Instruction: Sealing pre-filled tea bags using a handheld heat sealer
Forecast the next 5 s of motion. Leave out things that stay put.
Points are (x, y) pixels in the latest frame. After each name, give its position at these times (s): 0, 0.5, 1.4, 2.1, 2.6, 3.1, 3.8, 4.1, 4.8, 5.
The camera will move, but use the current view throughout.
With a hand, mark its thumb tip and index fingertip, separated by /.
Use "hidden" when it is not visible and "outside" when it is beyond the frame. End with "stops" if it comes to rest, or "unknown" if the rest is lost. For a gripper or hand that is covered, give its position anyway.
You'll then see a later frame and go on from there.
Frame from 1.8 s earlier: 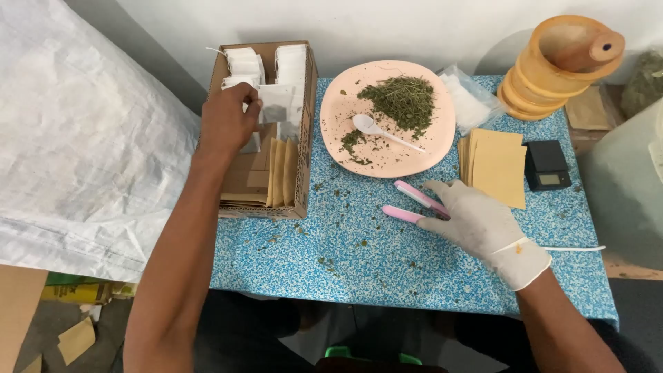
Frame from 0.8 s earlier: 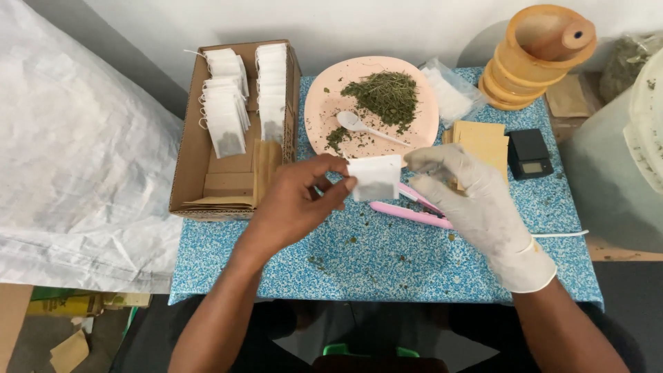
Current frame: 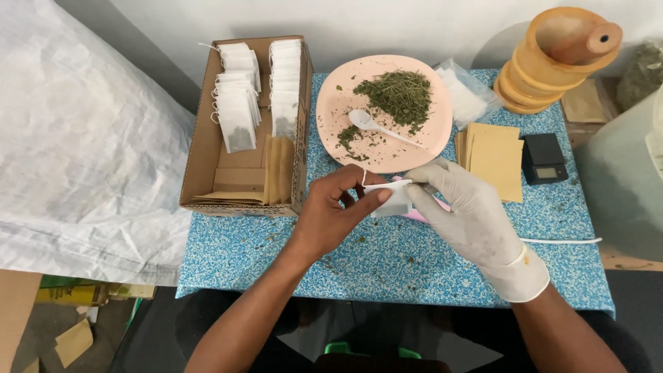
white filled tea bag: (390, 199) (373, 190) (383, 192) (386, 204) (399, 192) (407, 185) (376, 187) (365, 179) stops
pink handheld heat sealer: (421, 213) (421, 213) (421, 213) (421, 213) (421, 213) (421, 213) (421, 213) (421, 213) (425, 207) (439, 200)
left hand: (385, 193)/(387, 189) (380, 197)/(369, 194) (373, 195)/(375, 194) (370, 198)/(374, 198) (374, 201)/(380, 176) (393, 217)/(388, 192) (368, 193)/(365, 150) (357, 184)/(354, 141) stops
right hand: (415, 192)/(406, 187) (394, 208)/(399, 189) (389, 196)/(401, 192) (395, 204)/(392, 168) (403, 185)/(397, 159) (415, 175)/(422, 165) (417, 186)/(420, 169) (423, 218)/(432, 189) (426, 226)/(430, 199) (441, 223)/(439, 196)

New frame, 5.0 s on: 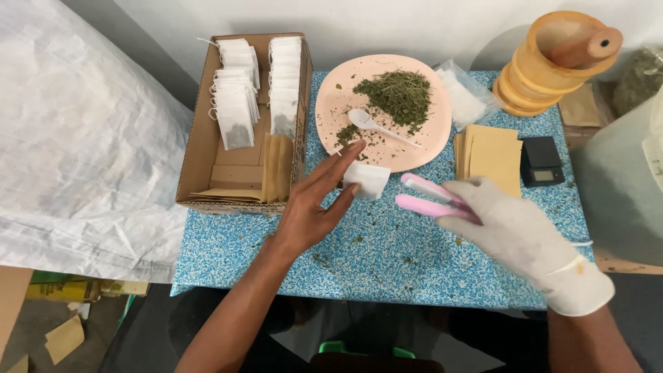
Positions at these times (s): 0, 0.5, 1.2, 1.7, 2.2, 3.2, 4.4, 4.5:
white filled tea bag: (367, 180) (380, 195) (388, 213) (391, 214) (390, 212) hidden hidden hidden
pink handheld heat sealer: (440, 201) (431, 200) (419, 202) (419, 201) (413, 199) (407, 201) stops
left hand: (357, 187)/(355, 146) (373, 203)/(379, 167) (377, 211)/(385, 174) (378, 210)/(386, 173) (378, 210)/(381, 167) (378, 213)/(382, 179) (374, 207)/(380, 184) (374, 208)/(380, 182)
right hand: (440, 223)/(438, 197) (430, 221)/(427, 186) (410, 219)/(404, 195) (410, 217)/(403, 190) (408, 216)/(401, 189) (403, 219)/(399, 195) (402, 218)/(394, 200) (403, 218)/(394, 201)

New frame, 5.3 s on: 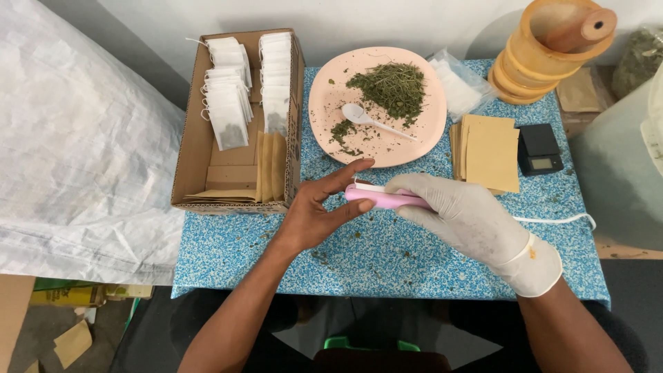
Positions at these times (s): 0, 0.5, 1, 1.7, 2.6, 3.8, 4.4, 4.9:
pink handheld heat sealer: (392, 198) (392, 198) (391, 198) (392, 203) (393, 200) (388, 192) (392, 182) (390, 183)
left hand: (369, 206)/(371, 166) (369, 207)/(373, 171) (370, 208)/(373, 170) (369, 215)/(381, 196) (366, 211)/(383, 199) (364, 203)/(345, 136) (359, 188)/(369, 178) (366, 200)/(369, 188)
right hand: (398, 214)/(388, 194) (398, 213)/(388, 196) (398, 216)/(392, 195) (395, 218)/(398, 199) (393, 214)/(392, 195) (398, 209)/(386, 179) (398, 195)/(389, 170) (391, 194)/(380, 181)

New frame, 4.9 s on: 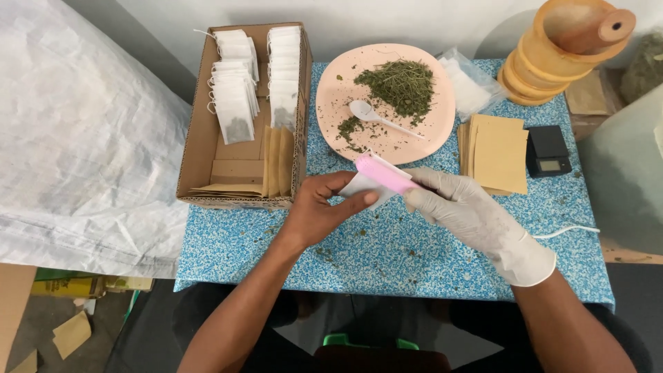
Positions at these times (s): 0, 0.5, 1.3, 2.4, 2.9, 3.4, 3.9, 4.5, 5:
left hand: (374, 197)/(377, 184) (368, 195)/(372, 192) (369, 194)/(372, 193) (370, 194)/(372, 195) (370, 193)/(372, 195) (368, 192)/(370, 192) (367, 191)/(369, 192) (365, 190)/(369, 191) (361, 190)/(367, 189)
right hand: (399, 191)/(388, 178) (399, 191)/(387, 177) (401, 193)/(389, 183) (399, 191)/(391, 174) (398, 194)/(395, 168) (398, 192)/(396, 163) (399, 190)/(398, 160) stops

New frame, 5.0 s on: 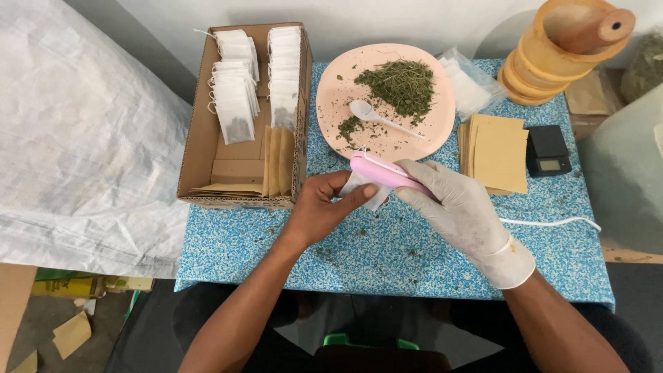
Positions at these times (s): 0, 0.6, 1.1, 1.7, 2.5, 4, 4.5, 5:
white filled tea bag: (365, 190) (365, 190) (365, 190) (365, 189) (366, 191) (365, 167) stops
pink handheld heat sealer: (394, 176) (395, 176) (399, 177) (394, 180) (371, 192) (369, 213) (407, 210) (407, 210)
left hand: (362, 190)/(367, 189) (362, 190)/(367, 188) (364, 190)/(369, 187) (368, 189)/(373, 191) (372, 190)/(378, 193) (363, 176)/(369, 169) (366, 176)/(368, 168) (364, 177)/(368, 180)
right hand: (400, 188)/(398, 157) (401, 187)/(399, 158) (400, 189)/(398, 161) (396, 191)/(394, 167) (400, 194)/(393, 176) (413, 219)/(417, 181) (418, 205)/(428, 175) (491, 199)/(494, 161)

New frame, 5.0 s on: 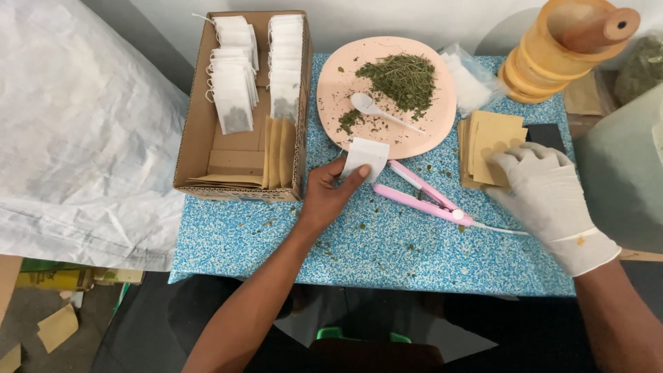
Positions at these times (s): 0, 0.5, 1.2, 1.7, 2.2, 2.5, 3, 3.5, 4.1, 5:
white filled tea bag: (366, 161) (366, 161) (374, 164) (390, 187) (394, 189) (393, 191) (395, 199) (390, 193) (455, 159) hidden
brown paper envelope: (499, 152) (500, 155) (477, 133) (420, 175) (404, 198) (402, 198) (400, 207) (396, 202) (382, 191) (398, 177)
left hand: (365, 171)/(369, 174) (366, 172)/(371, 166) (371, 177)/(376, 159) (384, 203)/(393, 188) (388, 202)/(397, 186) (389, 205)/(397, 192) (391, 213)/(400, 200) (386, 208)/(394, 194) (373, 186)/(380, 186) (339, 165)/(378, 154)
right hand: (489, 196)/(493, 158) (501, 183)/(503, 169) (509, 131)/(507, 126) (431, 167)/(421, 169) (404, 178)/(394, 171) (415, 160)/(414, 127) (399, 195)/(381, 149) (409, 196)/(386, 176) (487, 159)/(461, 165) (431, 174)/(437, 174)

